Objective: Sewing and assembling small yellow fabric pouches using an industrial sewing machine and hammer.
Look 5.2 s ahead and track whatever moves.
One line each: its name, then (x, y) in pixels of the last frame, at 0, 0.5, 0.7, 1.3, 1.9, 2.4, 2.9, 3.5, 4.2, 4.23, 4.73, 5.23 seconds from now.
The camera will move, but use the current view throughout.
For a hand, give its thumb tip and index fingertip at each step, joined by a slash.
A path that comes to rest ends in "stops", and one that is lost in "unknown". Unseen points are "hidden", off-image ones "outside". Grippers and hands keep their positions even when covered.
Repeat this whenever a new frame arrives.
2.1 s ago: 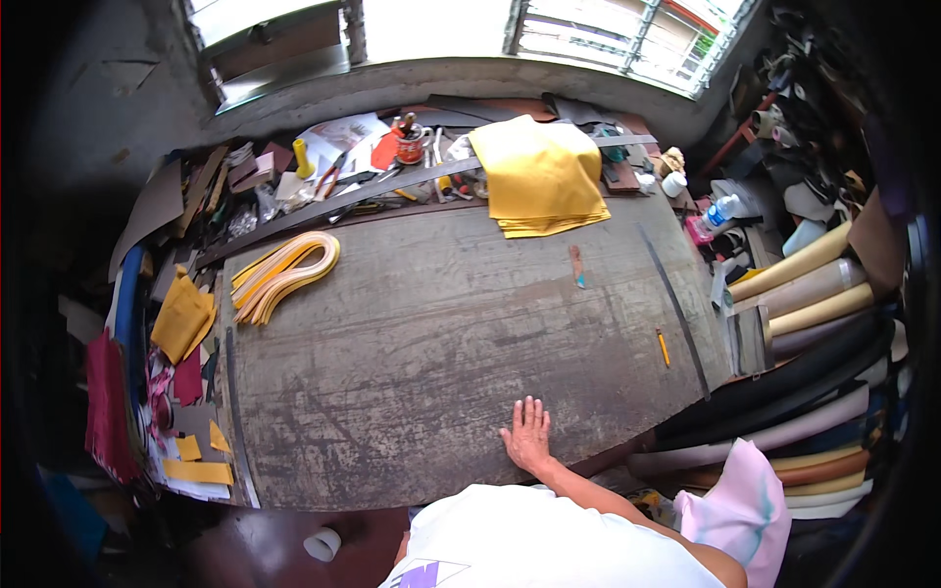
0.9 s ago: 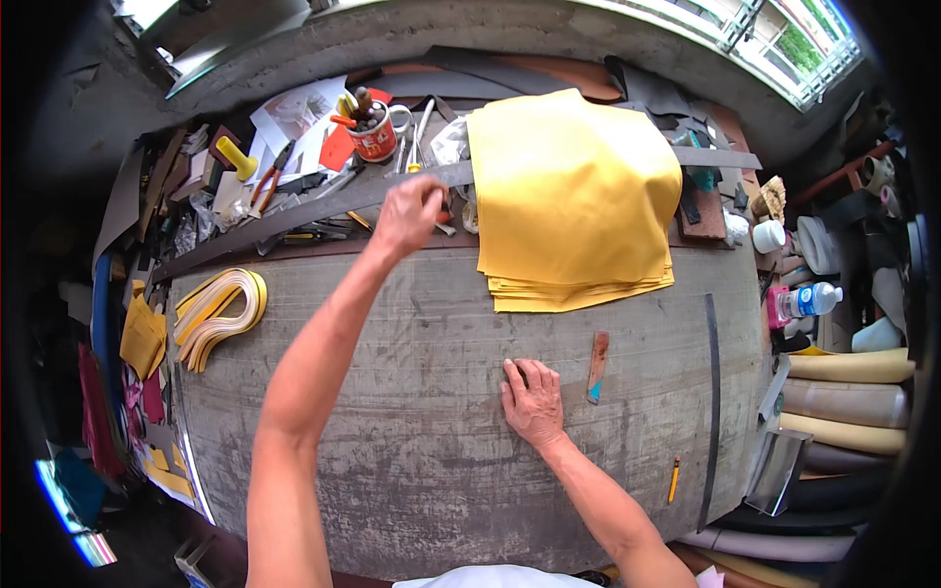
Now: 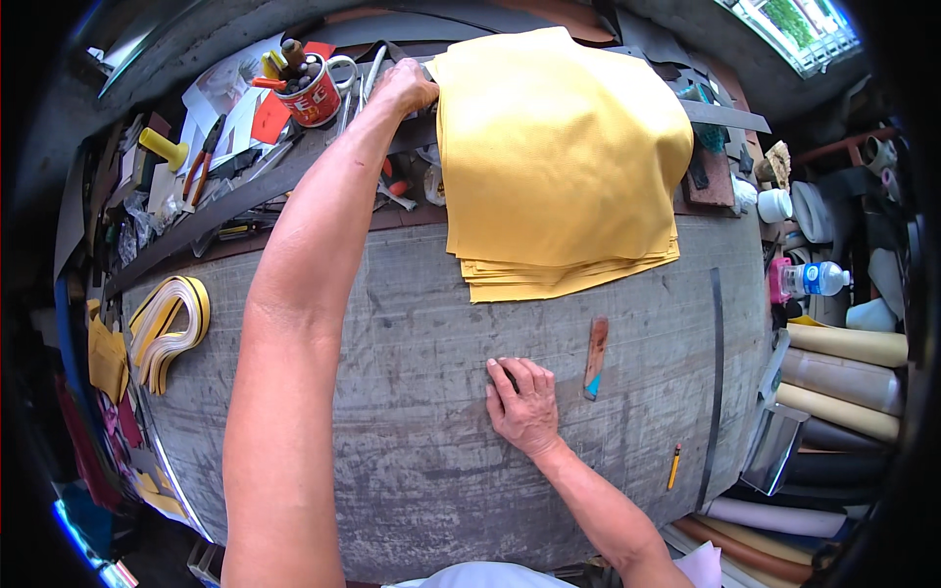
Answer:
wooden-handled hammer: hidden hidden hidden (360, 39) (378, 555) (434, 553) (285, 474) (251, 449) outside outside outside outside
left hand: (452, 85)/(416, 81) (441, 79)/(425, 61) (433, 62)/(428, 50) outside (314, 549)/(297, 541) (333, 587)/(338, 587) outside outside outside outside outside outside
right hand: (496, 390)/(493, 363) (498, 389)/(493, 363) (497, 390)/(492, 364) (494, 389)/(495, 363) (445, 555)/(421, 515) (446, 562)/(454, 551) (299, 484)/(304, 475) (264, 464)/(273, 452) outside outside outside outside

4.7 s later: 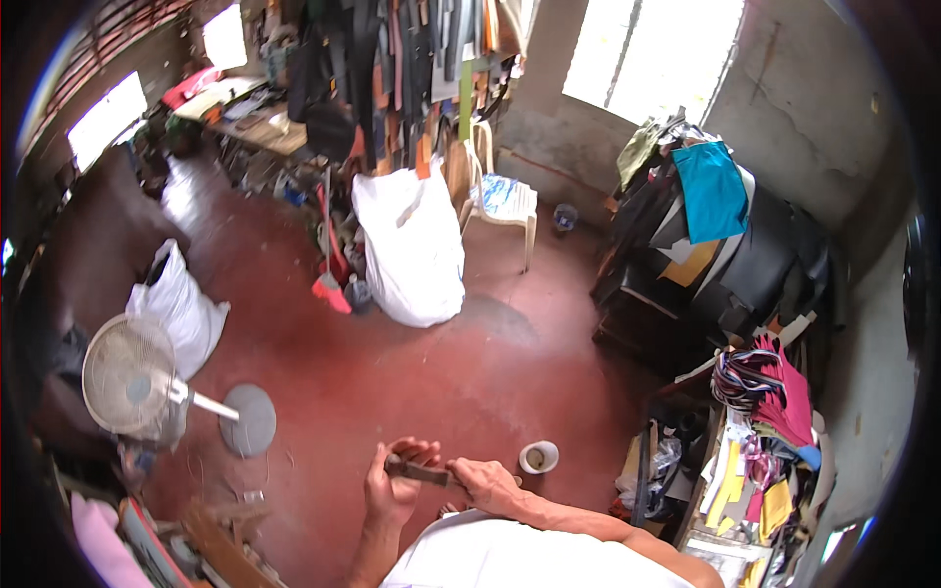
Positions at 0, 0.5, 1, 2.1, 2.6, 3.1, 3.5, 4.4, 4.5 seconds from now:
wooden-handled hammer: (426, 473) (336, 342) (305, 263) (199, 229) (149, 251) (101, 309) (69, 370) hidden hidden
left hand: (381, 445)/(413, 442) (313, 335)/(327, 338) (290, 261)/(301, 275) (184, 241)/(194, 238) (143, 269)/(149, 263) (101, 324)/(102, 320) (67, 383)/(71, 382) unknown
right hand: (451, 484)/(453, 470) (357, 346)/(358, 336) (309, 258)/(310, 251) (201, 230)/(194, 229) (150, 253)/(145, 258) (105, 311)/(104, 316) (72, 372)/(73, 376) unknown

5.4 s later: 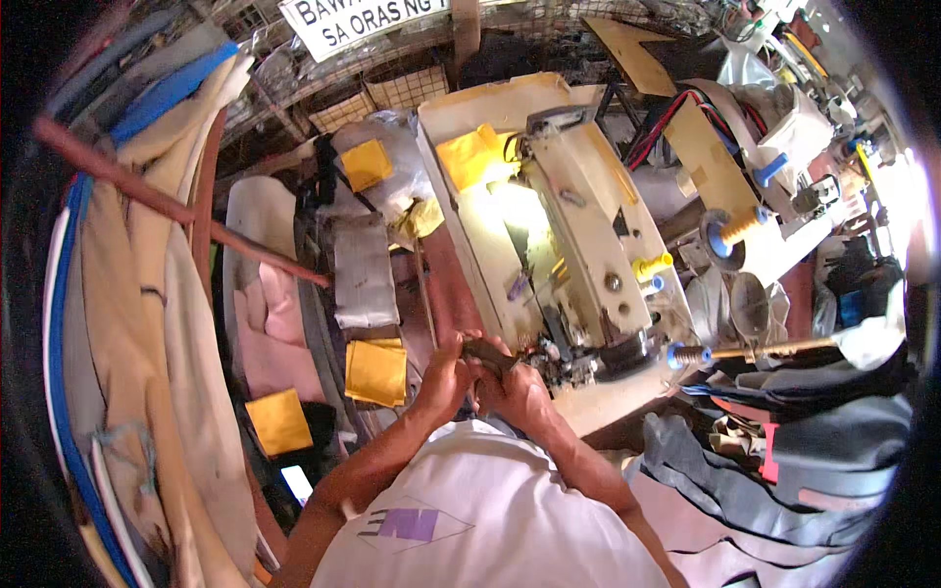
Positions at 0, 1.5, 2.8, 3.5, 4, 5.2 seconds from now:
wooden-handled hammer: (494, 362) (491, 221) (500, 192) (488, 182) (493, 195) (504, 187)
yellow fabric pouch: (462, 165) (477, 145) (474, 146) (477, 155) (477, 153) (492, 154)
left hand: (453, 335)/(479, 333) (476, 186)/(496, 179) (486, 179)/(498, 173) (496, 182)/(501, 182) (497, 182)/(503, 180) (521, 171)/(527, 172)
right hand: (483, 371)/(481, 360) (481, 230)/(496, 215) (496, 198)/(508, 193) (489, 191)/(510, 169) (495, 199)/(515, 181) (503, 193)/(521, 185)

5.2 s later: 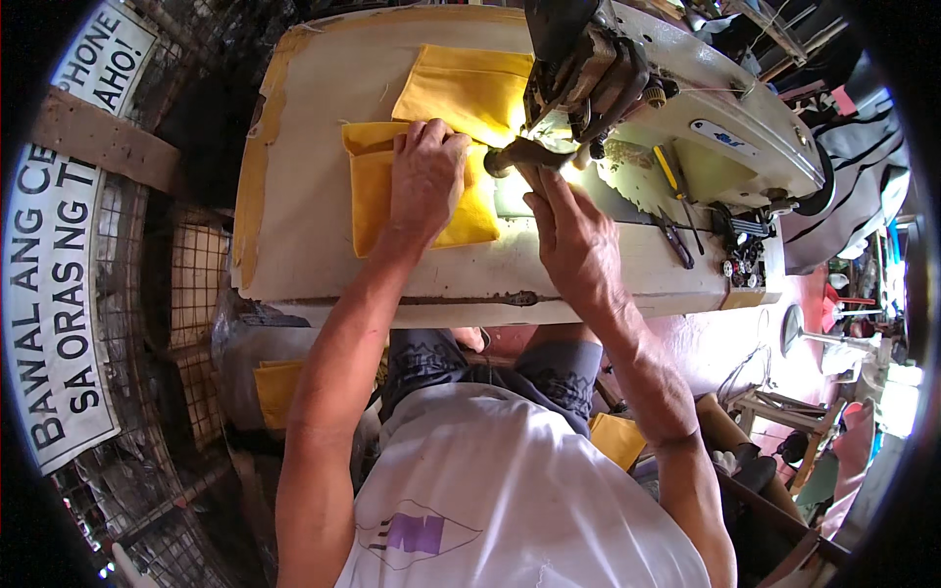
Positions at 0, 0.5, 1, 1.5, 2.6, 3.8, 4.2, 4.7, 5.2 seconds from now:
wooden-handled hammer: (547, 191) (552, 198) (551, 206) (571, 220) (566, 209) (664, 233) stops
yellow fabric pouch: (421, 187) (412, 190) (407, 181) (411, 185) (436, 235) (443, 245) (452, 228) stops
left hand: (460, 154)/(467, 145) (465, 188)/(473, 154) (470, 184)/(470, 140) (470, 192)/(462, 143) (487, 277)/(486, 215) (487, 225)/(503, 192) (496, 207)/(509, 179) (502, 203)/(507, 170) (500, 200)/(508, 165)
right hand: (532, 201)/(540, 160) (543, 212)/(549, 172) (534, 217)/(538, 187) (552, 234)/(556, 187) (541, 225)/(543, 183) (537, 251)/(516, 206) (532, 231)/(524, 193) stops

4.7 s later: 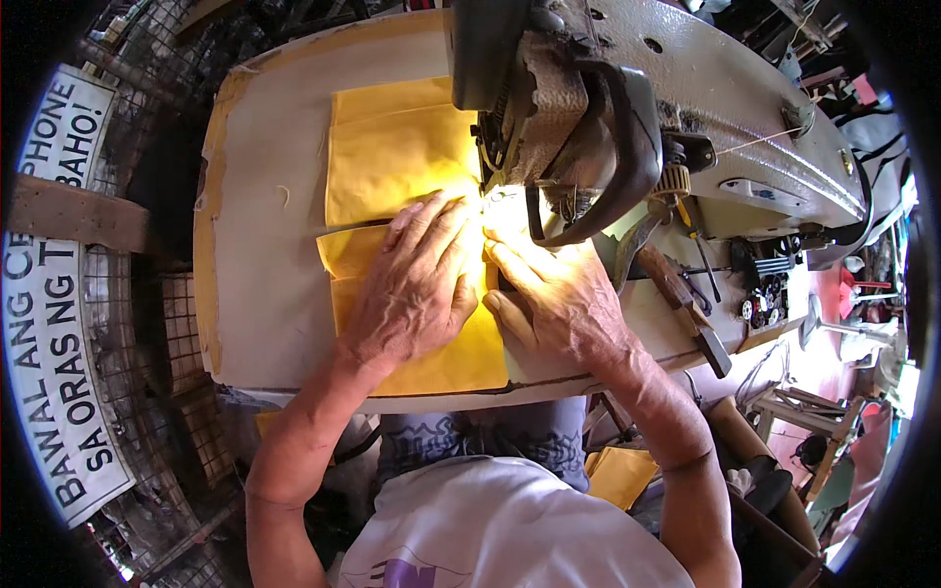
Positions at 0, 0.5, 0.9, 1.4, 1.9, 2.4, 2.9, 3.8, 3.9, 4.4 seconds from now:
yellow fabric pouch: (416, 306) (419, 302) (418, 301) (416, 291) (413, 281) (413, 281) (408, 269) (413, 253) (414, 251) (421, 246)
left hand: (469, 270)/(473, 226) (467, 265)/(474, 220) (472, 260)/(477, 223) (469, 259)/(477, 222) (458, 255)/(466, 216) (459, 251)/(452, 198) (466, 249)/(478, 209) (475, 258)/(477, 217) (476, 260)/(479, 217) (478, 246)/(484, 208)
right hand: (498, 298)/(498, 240) (503, 293)/(498, 243) (503, 288)/(501, 241) (507, 294)/(498, 253) (509, 297)/(507, 264) (498, 304)/(498, 265) (498, 293)/(499, 252) (509, 274)/(503, 233) (506, 285)/(500, 255) (511, 269)/(501, 244)

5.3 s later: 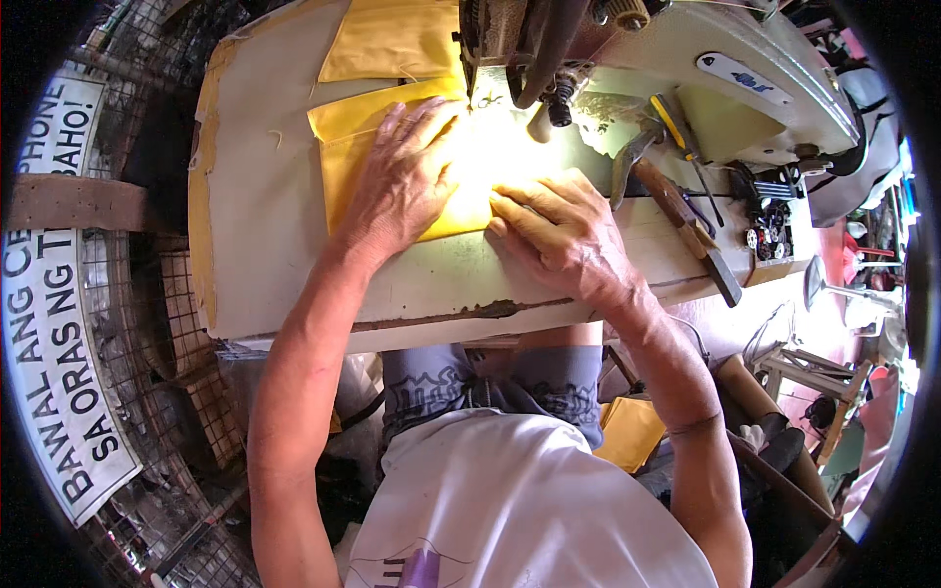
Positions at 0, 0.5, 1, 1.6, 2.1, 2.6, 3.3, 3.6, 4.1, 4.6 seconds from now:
wooden-handled hammer: (676, 210) (676, 210) (676, 210) (676, 210) (676, 210) (676, 210) (676, 210) (663, 198) (651, 166) (679, 205)
yellow fabric pouch: (401, 162) (393, 151) (392, 125) (389, 95) (390, 91) (392, 92) (395, 89) (386, 95) (394, 94) (402, 93)
left hand: (460, 159)/(464, 119) (464, 191)/(469, 155) (456, 151)/(459, 129) (452, 121)/(460, 90) (457, 120)/(463, 91) (463, 115)/(464, 85) (471, 125)/(473, 96) (456, 120)/(460, 92) unknown
right hand: (502, 227)/(501, 203) (504, 241)/(501, 212) (634, 222)/(635, 196) (704, 202)/(755, 189) (706, 193)/(756, 184) (707, 192)/(747, 183) (699, 200)/(731, 182) (659, 216)/(672, 183) (665, 184)/(675, 158) (721, 210)/(711, 178)

